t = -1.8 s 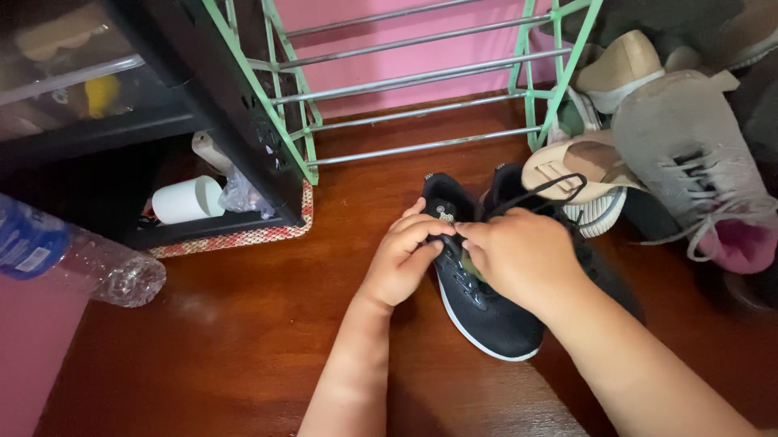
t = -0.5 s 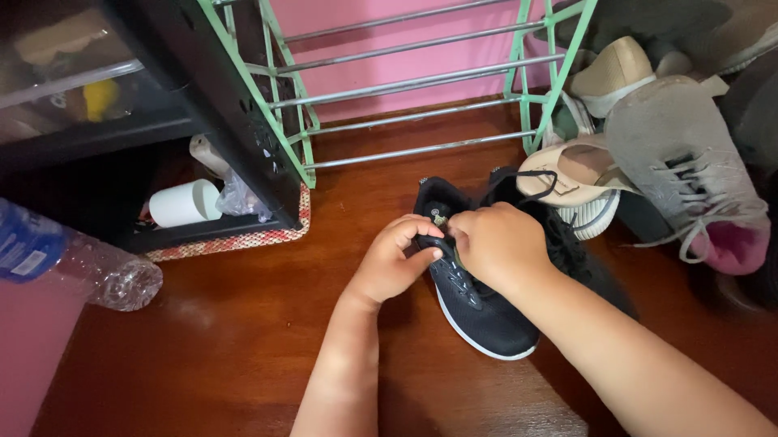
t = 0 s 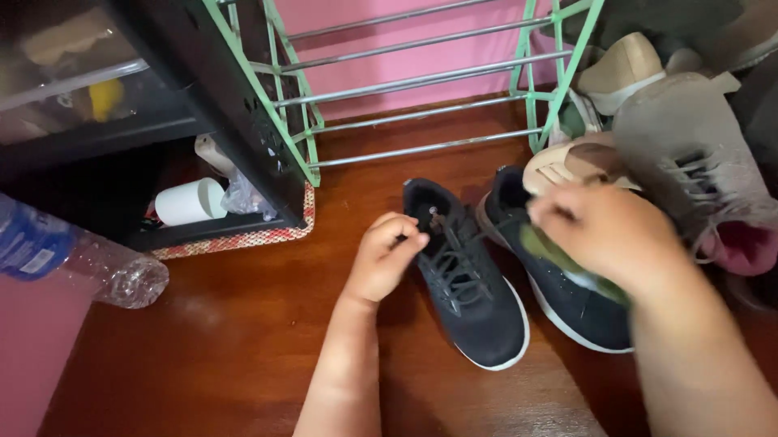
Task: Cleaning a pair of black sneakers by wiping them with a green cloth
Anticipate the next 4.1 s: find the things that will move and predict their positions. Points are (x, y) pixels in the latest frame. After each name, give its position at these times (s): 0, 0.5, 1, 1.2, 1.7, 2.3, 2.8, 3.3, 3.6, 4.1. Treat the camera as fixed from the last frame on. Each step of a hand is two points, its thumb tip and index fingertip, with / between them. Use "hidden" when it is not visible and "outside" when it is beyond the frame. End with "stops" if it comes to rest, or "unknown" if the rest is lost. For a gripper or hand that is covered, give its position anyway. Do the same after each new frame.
black sneaker with white sole: (466, 277) (478, 282) (428, 290) (425, 294) (429, 295) (453, 268) stops
green cloth: (559, 257) (500, 250) (497, 235) (492, 276) (447, 311) (472, 305) (491, 254) (480, 259) (479, 257) (464, 266)
left hand: (425, 241)/(415, 243) (466, 253)/(467, 251) (382, 252)/(391, 256) (417, 252)/(413, 257) (430, 265)/(431, 261) (427, 225)/(429, 226) (454, 232)/(457, 227) (453, 237)/(460, 230) (460, 241)/(467, 229) (452, 239)/(459, 233)
right hand: (533, 224)/(540, 209) (498, 235)/(479, 218) (505, 223)/(493, 218) (484, 257)/(469, 237) (433, 297)/(454, 255) (462, 291)/(487, 274) (497, 238)/(494, 231) (485, 241)/(492, 239) (484, 244)/(487, 236) (465, 257)/(468, 234)

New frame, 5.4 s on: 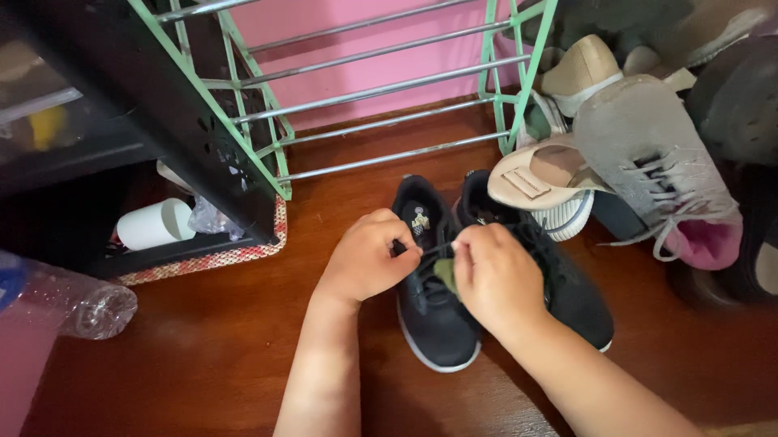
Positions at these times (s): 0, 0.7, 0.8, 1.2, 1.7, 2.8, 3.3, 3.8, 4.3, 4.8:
green cloth: (446, 273) (436, 309) (436, 293) (429, 263) (430, 258) (428, 266) (430, 271) (433, 269) (432, 268) (470, 277)
left hand: (415, 256)/(409, 252) (421, 212)/(419, 215) (425, 222)/(423, 222) (400, 240)/(406, 212) (399, 253)/(410, 237) (409, 270)/(410, 238) (409, 275)/(414, 243) (414, 269)/(417, 243) (409, 265)/(417, 245) (424, 256)/(415, 248)
right hand: (459, 249)/(462, 247) (430, 296)/(439, 285) (429, 279)/(439, 269) (428, 251)/(415, 237) (439, 244)/(437, 244) (432, 250)/(430, 252) (430, 252)/(428, 253) (435, 254)/(432, 252) (440, 251)/(434, 247) (458, 236)/(457, 228)

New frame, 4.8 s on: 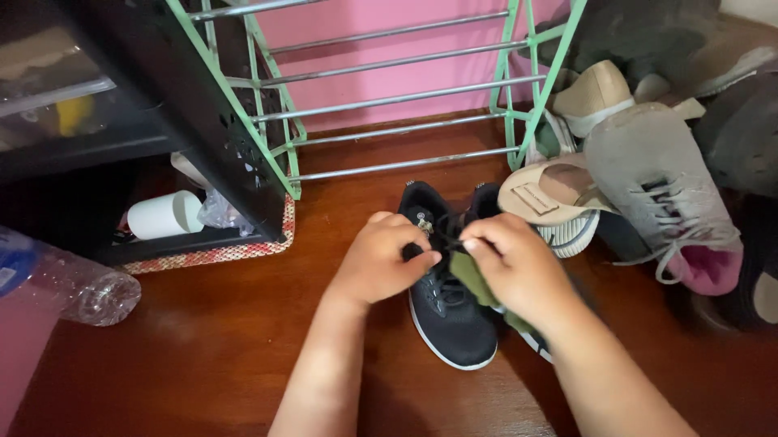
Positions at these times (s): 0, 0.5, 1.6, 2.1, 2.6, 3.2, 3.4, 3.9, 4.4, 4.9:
green cloth: (479, 284) (593, 335) (476, 307) (472, 302) hidden hidden hidden hidden (473, 286) (479, 285)
left hand: (433, 261)/(425, 253) (443, 270)/(439, 264) (418, 265)/(416, 260) (442, 265)/(439, 255) (370, 261)/(374, 245) (398, 235)/(398, 232) (444, 264)/(444, 249) (319, 250)/(318, 243) (449, 273)/(456, 240) (439, 263)/(440, 254)
right hand: (469, 244)/(468, 235) (561, 299)/(536, 292) (451, 283)/(442, 236) (448, 286)/(441, 234) (452, 286)/(443, 235) (454, 286)/(450, 237) (454, 286)/(448, 237) (455, 286)/(448, 235) (478, 262)/(465, 236) (474, 263)/(471, 253)

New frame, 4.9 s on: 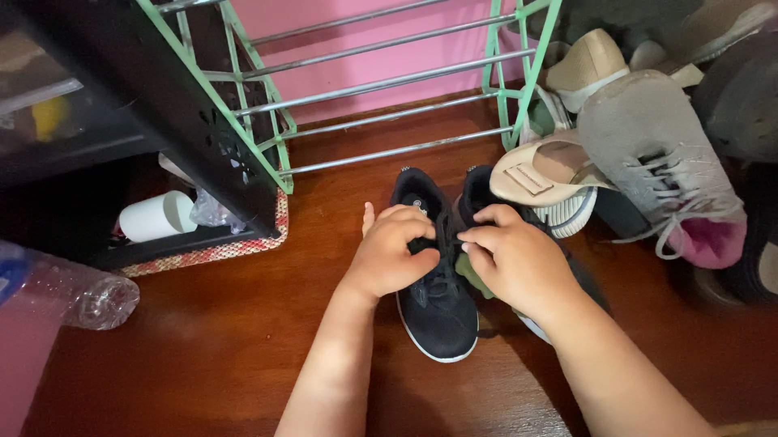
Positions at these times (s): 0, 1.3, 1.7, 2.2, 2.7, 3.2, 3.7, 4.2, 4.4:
green cloth: (472, 274) (463, 278) (461, 273) (426, 218) (435, 218) (437, 254) (441, 255) (470, 329) (460, 275)
left hand: (431, 253)/(432, 244) (404, 235)/(404, 240) (408, 235)/(414, 241) (387, 229)/(395, 234) (391, 233)/(402, 240) (411, 238)/(417, 245) (395, 242)/(402, 248) (353, 243)/(361, 254) (392, 226)/(381, 208)
right hand: (466, 252)/(463, 241) (456, 254)/(448, 227) (457, 254)/(451, 228) (438, 224)/(445, 207) (438, 248)/(433, 222) (453, 268)/(426, 228) (458, 258)/(438, 237) (484, 338)/(460, 324) (465, 291)/(438, 257)

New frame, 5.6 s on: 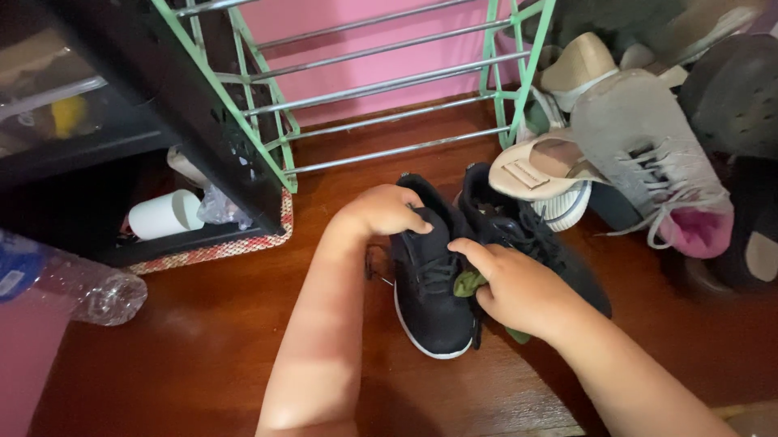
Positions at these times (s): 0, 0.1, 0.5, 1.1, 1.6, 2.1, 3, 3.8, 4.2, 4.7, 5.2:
green cloth: (474, 286) (474, 285) (450, 214) (443, 228) (435, 273) (456, 319) (422, 266) (483, 369) (422, 312) (427, 295) (471, 270)
left hand: (424, 234)/(418, 215) (426, 230)/(420, 215) (437, 210)/(430, 216) (437, 211)/(438, 213) (437, 206)/(433, 211) stops
right hand: (483, 292)/(451, 244) (483, 291)/(449, 243) (449, 205)/(464, 172) (431, 240)/(433, 222) (452, 304)/(452, 292) (455, 325)/(459, 314) (427, 274)/(434, 258) (516, 380)/(500, 366) (434, 320)/(421, 301) (444, 302)/(437, 289) (485, 275)/(467, 237)

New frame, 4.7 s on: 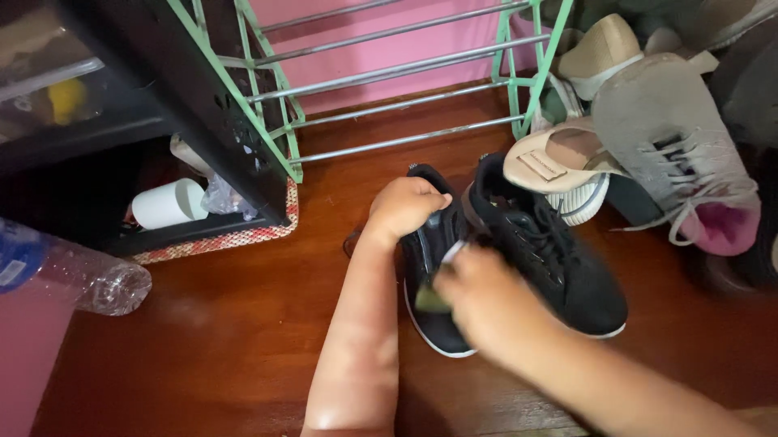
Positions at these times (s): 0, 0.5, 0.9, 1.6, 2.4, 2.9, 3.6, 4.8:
black sneaker with white sole: (436, 265) (443, 264) (440, 267) (442, 264) (446, 270) (442, 289) (457, 279) (437, 250)
green cloth: (435, 291) (482, 266) (466, 303) (494, 344) (498, 242) (421, 236) (493, 315) (467, 347)
left hand: (450, 201)/(441, 206) (450, 200)/(441, 205) (451, 203)/(441, 207) (449, 199)/(443, 204) (450, 282)/(445, 213) (463, 312)/(463, 310) (465, 303)/(464, 302) (441, 199)/(428, 198)
right hand: (453, 299)/(446, 285) (497, 272)/(479, 232) (488, 310)/(472, 282) (522, 347)/(502, 331) (512, 261)/(500, 233) (444, 240)/(422, 214) (517, 323)/(505, 312) (492, 344)/(463, 332)

